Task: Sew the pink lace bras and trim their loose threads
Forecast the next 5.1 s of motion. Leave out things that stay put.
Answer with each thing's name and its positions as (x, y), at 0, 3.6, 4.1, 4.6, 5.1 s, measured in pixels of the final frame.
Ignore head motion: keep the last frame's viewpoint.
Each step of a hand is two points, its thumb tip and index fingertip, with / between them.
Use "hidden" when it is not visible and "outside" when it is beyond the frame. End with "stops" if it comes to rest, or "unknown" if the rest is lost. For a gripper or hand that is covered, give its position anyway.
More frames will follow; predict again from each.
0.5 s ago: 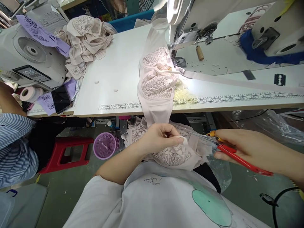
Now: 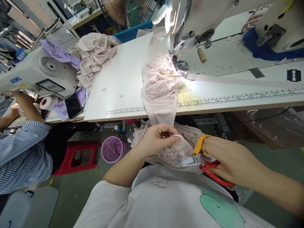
red and yellow handled scissors: (205, 162) (265, 155) (231, 137) (212, 141) (199, 152)
pink lace bra: (175, 152) (183, 139) (172, 139) (169, 144) (169, 160)
left hand: (186, 138)/(177, 138) (152, 128)/(161, 114) (152, 135)/(159, 127) (144, 152)/(145, 134) (169, 156)/(161, 155)
right hand: (203, 154)/(206, 161) (224, 154)/(228, 155) (200, 138)/(208, 136) (187, 142)/(198, 142) (179, 151)/(191, 154)

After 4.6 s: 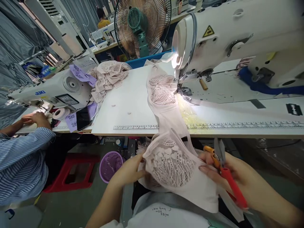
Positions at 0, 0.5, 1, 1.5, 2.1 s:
red and yellow handled scissors: (224, 170) (212, 182) (202, 154) (195, 153) (188, 147)
pink lace bra: (178, 168) (179, 188) (184, 175) (194, 176) (196, 175)
left hand: (150, 174)/(152, 153) (179, 183)/(169, 180) (156, 158)/(156, 158) (189, 161)/(179, 158) (189, 157)/(177, 155)
right hand: (198, 168)/(209, 170) (190, 177)/(203, 183) (188, 155)/(201, 155) (189, 156)/(201, 154) (188, 151)/(196, 150)

